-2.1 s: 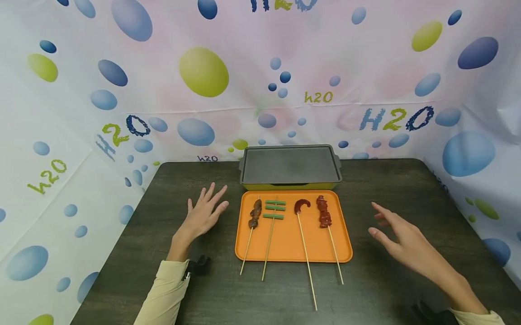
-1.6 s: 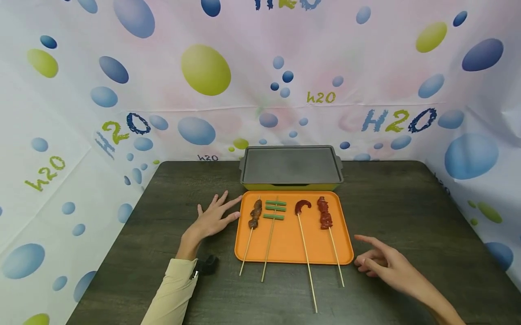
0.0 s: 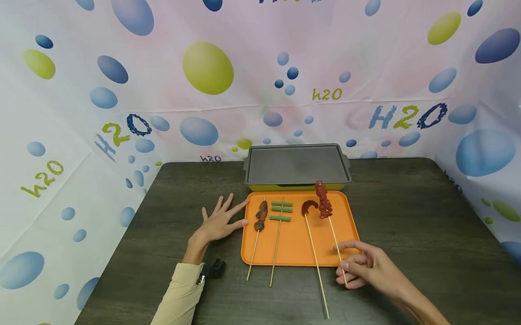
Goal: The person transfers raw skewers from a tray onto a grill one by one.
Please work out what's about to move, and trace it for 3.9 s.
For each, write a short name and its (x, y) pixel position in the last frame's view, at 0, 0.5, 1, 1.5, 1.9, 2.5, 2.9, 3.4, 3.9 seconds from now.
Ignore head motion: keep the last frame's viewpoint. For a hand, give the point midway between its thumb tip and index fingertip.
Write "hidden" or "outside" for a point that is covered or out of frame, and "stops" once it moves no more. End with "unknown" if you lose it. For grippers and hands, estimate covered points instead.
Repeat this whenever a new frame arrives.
red meat skewer: (327, 214) (293, 188) (273, 174) (265, 168) stops
right hand: (338, 256) (299, 224) (275, 203) (265, 192) (264, 190) (265, 190) (276, 201) (298, 223) (322, 251)

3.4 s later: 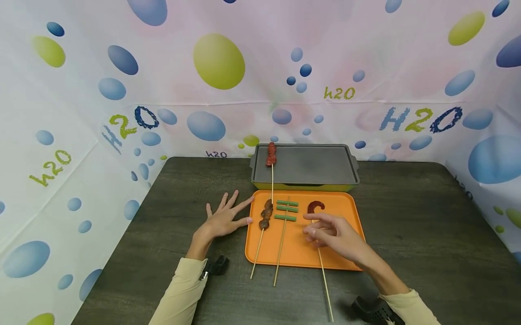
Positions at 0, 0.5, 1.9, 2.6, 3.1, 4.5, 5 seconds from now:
curved red tentacle skewer: (319, 250) (319, 250) (319, 242) (307, 209) (292, 186) (290, 180) (290, 180)
right hand: (306, 224) (329, 253) (326, 265) (308, 226) (294, 201) (302, 215) (294, 241)

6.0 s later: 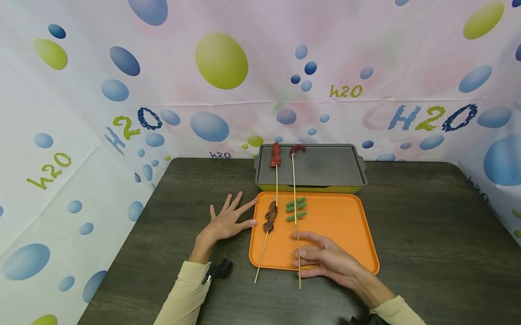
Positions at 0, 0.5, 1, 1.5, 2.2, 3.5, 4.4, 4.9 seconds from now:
green vegetable skewer: (297, 227) (309, 220) (310, 219) (321, 191) (321, 171) stops
right hand: (294, 245) (304, 240) (308, 239) (325, 212) (324, 187) (333, 198) (278, 248) (267, 246)

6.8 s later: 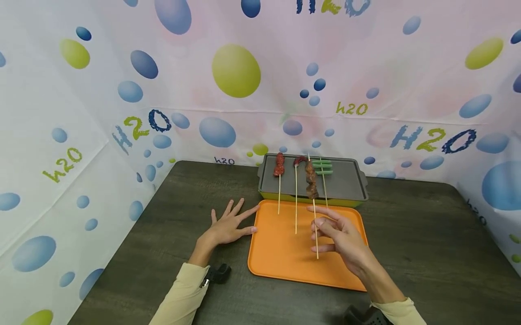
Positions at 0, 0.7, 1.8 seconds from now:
brown meat skewer: (313, 196) (340, 182) (344, 181)
right hand: (311, 214) (343, 197) (348, 191)

